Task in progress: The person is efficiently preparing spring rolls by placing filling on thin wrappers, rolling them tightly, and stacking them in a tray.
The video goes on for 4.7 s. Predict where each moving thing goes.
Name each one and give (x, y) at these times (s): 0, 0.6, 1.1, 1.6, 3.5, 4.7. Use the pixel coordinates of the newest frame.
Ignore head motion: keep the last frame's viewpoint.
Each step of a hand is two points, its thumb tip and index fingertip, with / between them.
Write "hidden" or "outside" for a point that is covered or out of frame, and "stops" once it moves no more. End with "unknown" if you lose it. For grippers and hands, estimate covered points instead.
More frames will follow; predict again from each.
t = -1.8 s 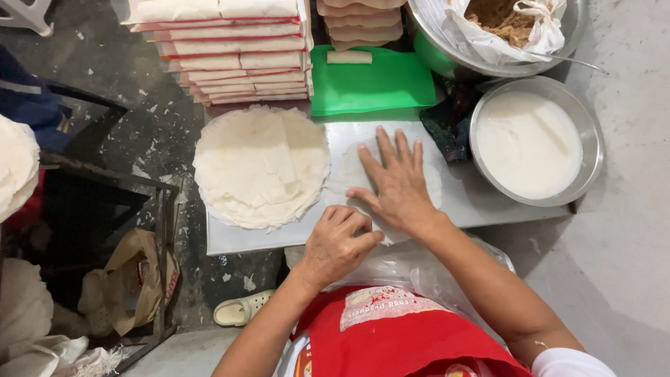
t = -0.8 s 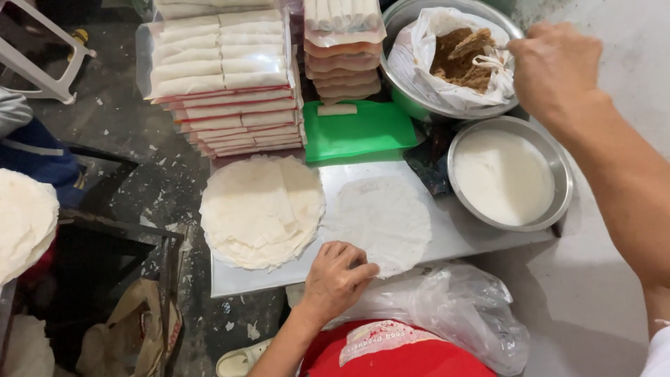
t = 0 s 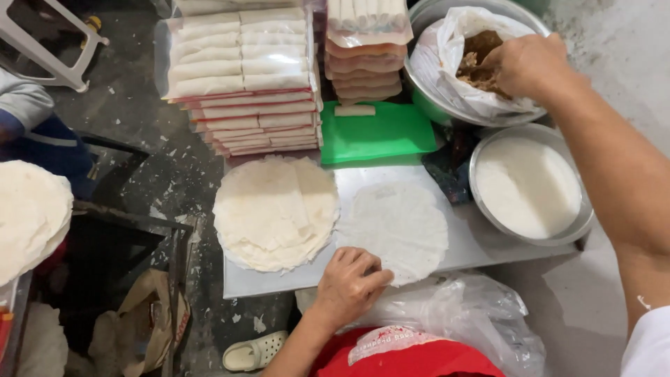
thin spring roll wrapper (first): (394, 232) (394, 232) (395, 222) (393, 228) (398, 217) (392, 223)
metal fork: (538, 71) (537, 90) (421, 249) (412, 252) (504, 111) (533, 114)
portion of brown filling: hidden (487, 66) (398, 243) (398, 240) hidden hidden
left hand: (386, 272)/(386, 278) (388, 269)/(387, 273) (385, 254)/(380, 258) (387, 272)/(384, 273) (388, 238)/(376, 235) (399, 249)/(393, 243)
right hand: (509, 74)/(484, 68) (558, 105)/(538, 92) (452, 259)/(431, 254) (452, 259)/(423, 249) (461, 129)/(454, 129) (401, 241)/(402, 245)

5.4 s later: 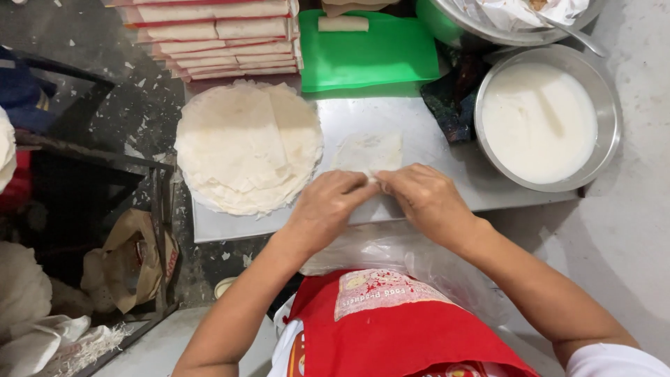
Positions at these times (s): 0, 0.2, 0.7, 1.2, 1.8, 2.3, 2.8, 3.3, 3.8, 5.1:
thin spring roll wrapper (first): (370, 162) (363, 167) (378, 166) (380, 165) (379, 160) (376, 159) (377, 151) (377, 144) (379, 139) (340, 34)
left hand: (359, 190)/(374, 187) (328, 192)/(335, 192) (374, 193)/(380, 186) (367, 175)/(363, 183) (370, 165)/(370, 167) (365, 164)/(362, 164) (360, 152)/(361, 150) (363, 148)/(364, 138) (367, 135)/(370, 123) (319, 197)/(330, 188)
right hand: (389, 183)/(377, 184) (380, 188)/(363, 190) (389, 188)/(382, 189) (381, 187)/(380, 182) (384, 170)/(382, 165) (389, 165)/(388, 164) (395, 151)/(387, 153) (392, 144)/(387, 145) (384, 154)/(380, 124) (362, 29)/(355, 27)

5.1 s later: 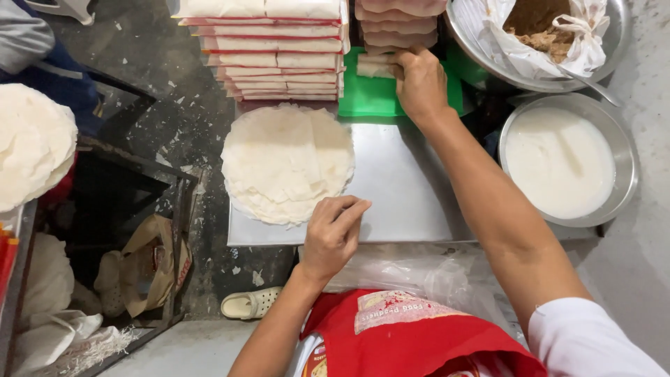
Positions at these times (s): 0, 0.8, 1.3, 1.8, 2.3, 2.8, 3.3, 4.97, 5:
thin spring roll wrapper (second): hidden (326, 190) (437, 204) (407, 180) (423, 192) (413, 198) (409, 197) (414, 193) (414, 193)
left hand: (352, 211)/(365, 203) (306, 186)/(309, 186) (397, 174)/(395, 163) (404, 225)/(387, 209) (391, 199)/(397, 193) (386, 214)/(392, 214) (397, 227)/(393, 215) (389, 235)/(394, 238) (390, 235)/(394, 238)
right hand: (400, 68)/(393, 66) (347, 188)/(337, 165) (489, 182)/(492, 173) (519, 185)/(534, 157) (449, 180)/(452, 150) (403, 177)/(400, 152) (404, 174)/(411, 144) unknown

